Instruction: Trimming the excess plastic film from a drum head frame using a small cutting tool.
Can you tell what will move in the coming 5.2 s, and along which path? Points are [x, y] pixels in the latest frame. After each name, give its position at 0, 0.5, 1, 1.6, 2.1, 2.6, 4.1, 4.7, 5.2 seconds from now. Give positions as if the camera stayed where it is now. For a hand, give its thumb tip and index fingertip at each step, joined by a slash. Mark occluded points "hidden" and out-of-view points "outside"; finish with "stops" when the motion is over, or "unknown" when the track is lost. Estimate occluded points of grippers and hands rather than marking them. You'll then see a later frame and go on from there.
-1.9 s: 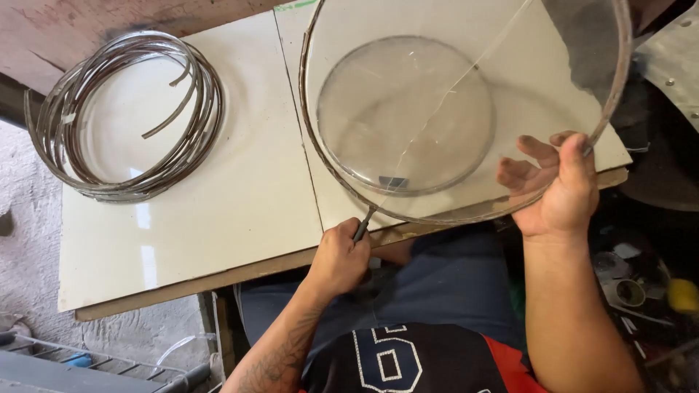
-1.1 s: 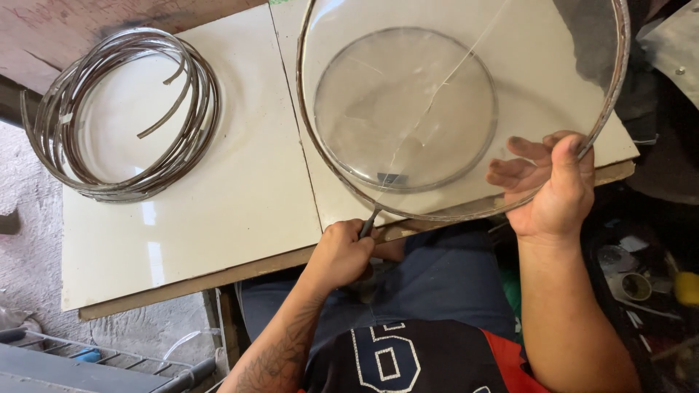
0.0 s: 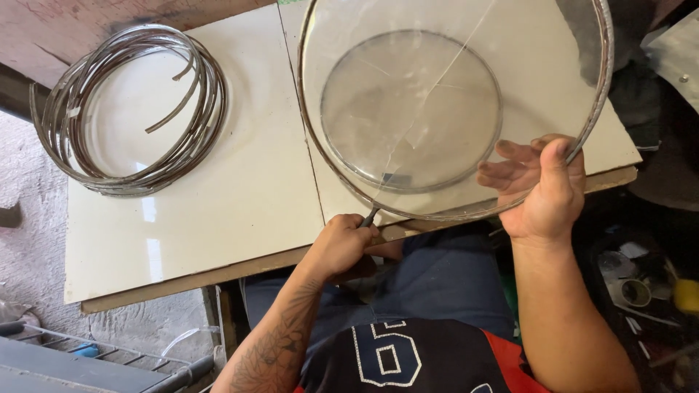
torn clear drum head with metal rim: [455, 68] [464, 47] [459, 61] [413, 110] [403, 100] [389, 97] [441, 62] [433, 66] [426, 95]
small dark metal cutting tool: [368, 222] [362, 222] [364, 221] [304, 189] [316, 188] [322, 188] [363, 219] [355, 227] [361, 233]
left hand: [374, 230]/[359, 244] [368, 225]/[354, 245] [363, 233]/[352, 243] [313, 205]/[323, 194] [322, 195]/[324, 190] [328, 197]/[327, 193] [364, 246]/[378, 232] [356, 241]/[363, 243] [363, 251]/[368, 254]
right hand: [559, 141]/[537, 146] [572, 168]/[545, 164] [540, 154]/[541, 148] [498, 118]/[487, 119] [477, 121]/[466, 110] [431, 136]/[428, 119] [467, 179]/[474, 143] [454, 197]/[458, 163] [453, 199]/[455, 165]

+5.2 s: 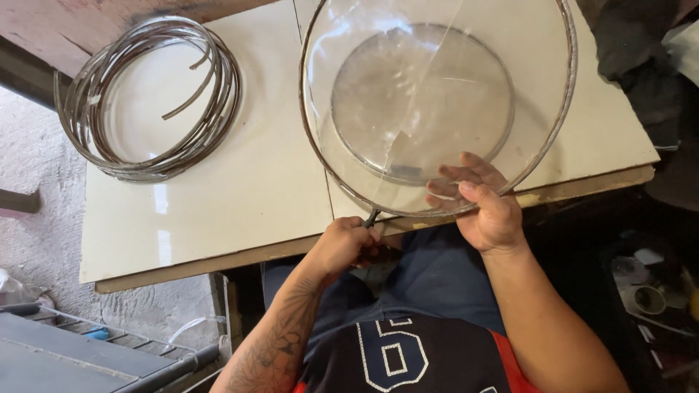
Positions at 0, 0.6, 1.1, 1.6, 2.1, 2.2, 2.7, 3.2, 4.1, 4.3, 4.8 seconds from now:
torn clear drum head with metal rim: [438, 85] [438, 94] [437, 83] [433, 84] [435, 82] [438, 80] [441, 74] [443, 77] [449, 77] [447, 76] [447, 69]
small dark metal cutting tool: [369, 223] [365, 224] [364, 224] [357, 228] [350, 223] [350, 222] [354, 215] [358, 219] [355, 221] [363, 229] [366, 222]
left hand: [370, 240]/[375, 244] [366, 240]/[368, 247] [363, 236]/[363, 245] [356, 240]/[360, 246] [347, 239]/[361, 240] [347, 236]/[361, 239] [356, 225]/[357, 230] [356, 228]/[358, 239] [355, 238]/[362, 236] [361, 245]/[369, 244] [363, 238]/[369, 242]
right hand: [462, 191]/[466, 157] [454, 200]/[458, 169] [530, 140]/[520, 143] [527, 133]/[517, 138] [521, 131]/[514, 136] [523, 129]/[514, 136] [528, 144]/[516, 146] [538, 133]/[525, 136] [547, 134]/[533, 137] [546, 134]/[530, 138] [539, 137]/[525, 140]

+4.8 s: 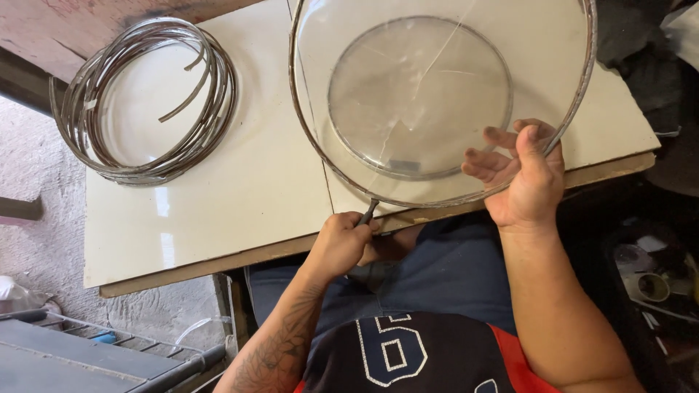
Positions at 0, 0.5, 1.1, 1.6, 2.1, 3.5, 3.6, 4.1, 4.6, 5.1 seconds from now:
torn clear drum head with metal rim: [442, 60] [440, 60] [451, 65] [438, 66] [423, 54] [458, 47] [475, 43] [505, 44] [497, 30] [474, 29]
small dark metal cutting tool: [366, 217] [367, 213] [372, 214] [359, 213] [347, 213] [352, 204] [356, 203] [376, 200] [369, 201] [360, 201]
left hand: [364, 233]/[370, 237] [371, 225]/[372, 230] [371, 222]/[374, 233] [360, 225]/[360, 233] [346, 231]/[363, 223] [350, 212]/[343, 223] [353, 218]/[363, 221] [368, 218]/[387, 195] [364, 218]/[381, 215] [363, 207]/[350, 219]
right hand: [537, 126]/[523, 129] [531, 133]/[517, 135] [545, 124]/[531, 128] [542, 117]/[526, 119] [513, 98]/[501, 114] [563, 105]/[542, 115] [569, 108]/[547, 118] [605, 114]/[578, 125] [590, 121]/[568, 131] [552, 147]/[529, 155]

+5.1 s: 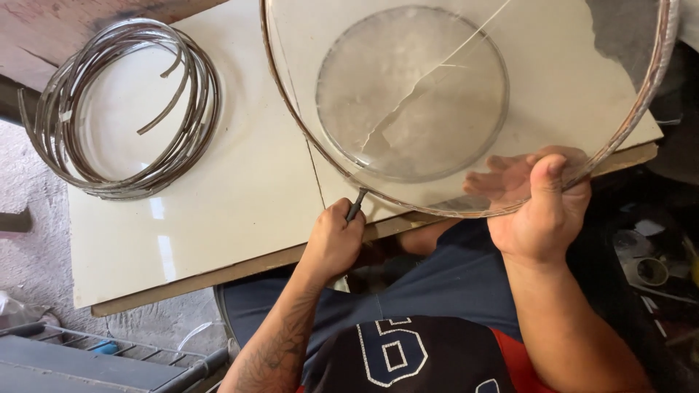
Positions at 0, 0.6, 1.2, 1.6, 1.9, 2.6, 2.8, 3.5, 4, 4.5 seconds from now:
torn clear drum head with metal rim: [467, 27] [468, 43] [478, 40] [471, 43] [466, 45] [455, 59] [453, 57] [433, 65] [427, 77] [410, 88]
small dark metal cutting tool: [354, 210] [357, 214] [354, 213] [354, 214] [355, 216] [345, 215] [343, 212] [340, 216] [343, 210] [312, 178]
left hand: [357, 216]/[344, 229] [354, 232]/[365, 233] [349, 228]/[364, 223] [359, 218]/[345, 236] [356, 222]/[345, 237] [346, 224]/[353, 231] [343, 222]/[352, 226] [340, 224]/[328, 234] [348, 219]/[346, 227] [317, 189]/[316, 182]
right hand: [555, 155]/[530, 161] [563, 123]/[544, 131] [575, 123]/[555, 135] [569, 131]/[548, 144] [570, 115]/[550, 129] [556, 112]/[539, 126] [557, 111]/[537, 127] [540, 106]/[523, 118] [533, 103]/[515, 115] [490, 104]/[482, 106]

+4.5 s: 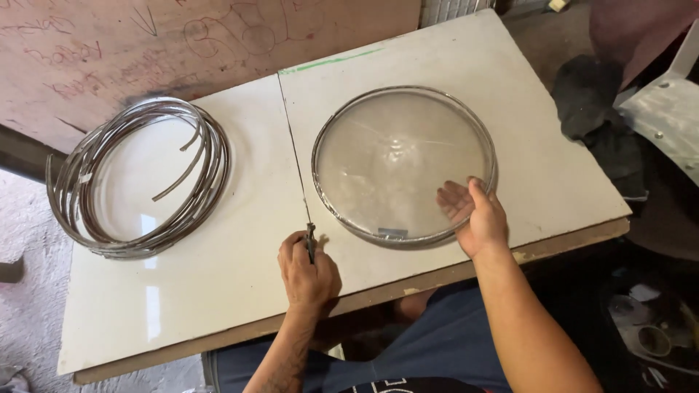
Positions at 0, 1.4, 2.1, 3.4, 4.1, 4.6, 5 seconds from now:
torn clear drum head with metal rim: [403, 163] [380, 161] [381, 161] [386, 134] [389, 161] [388, 158] [406, 139]
small dark metal cutting tool: [311, 243] [313, 243] [311, 243] [302, 243] [302, 246] [307, 253] [325, 273]
left hand: [316, 254]/[315, 247] [320, 251]/[315, 249] [317, 250]/[315, 251] [305, 250]/[308, 249] [307, 250]/[307, 257] [321, 258]/[318, 260] [324, 293]/[338, 269]
right hand: [476, 180]/[469, 181] [464, 163]/[448, 166] [455, 159]/[444, 166] [486, 127]/[451, 126] [459, 161]/[450, 152] [466, 167]/[452, 168] [498, 168]/[482, 171]

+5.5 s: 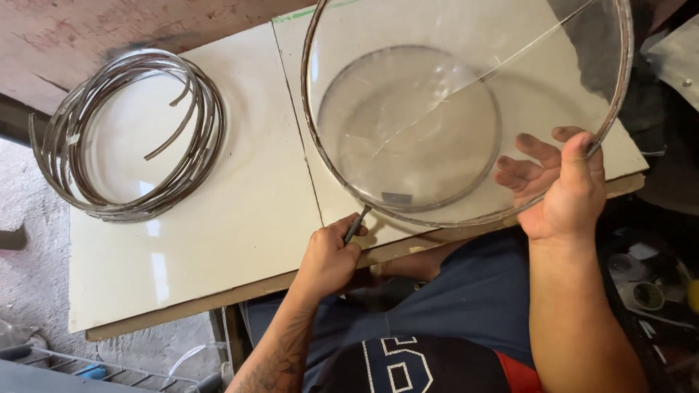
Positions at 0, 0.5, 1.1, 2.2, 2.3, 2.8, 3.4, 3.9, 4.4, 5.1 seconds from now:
torn clear drum head with metal rim: [466, 71] [435, 74] [422, 82] [445, 83] [445, 81] [438, 79] [439, 90] [462, 76] [458, 73] [442, 74]
small dark metal cutting tool: [354, 228] [341, 229] [340, 229] [349, 239] [349, 239] [348, 234] [348, 238] [356, 238] [357, 234] [352, 229]
left hand: [347, 246]/[365, 232] [349, 242]/[353, 245] [339, 241]/[332, 251] [347, 255]/[346, 263] [348, 254]/[347, 262] [351, 243]/[338, 256] [350, 247]/[336, 258] [352, 254]/[363, 257] [359, 245]/[361, 256] [352, 239]/[344, 250]
right hand: [585, 133]/[559, 136] [544, 157]/[521, 152] [526, 171]/[505, 169] [557, 152]/[532, 153] [558, 156]/[532, 154] [545, 183]/[519, 178] [555, 138]/[529, 144] [579, 143]/[549, 145] [567, 158]/[540, 155] [541, 184]/[516, 177]

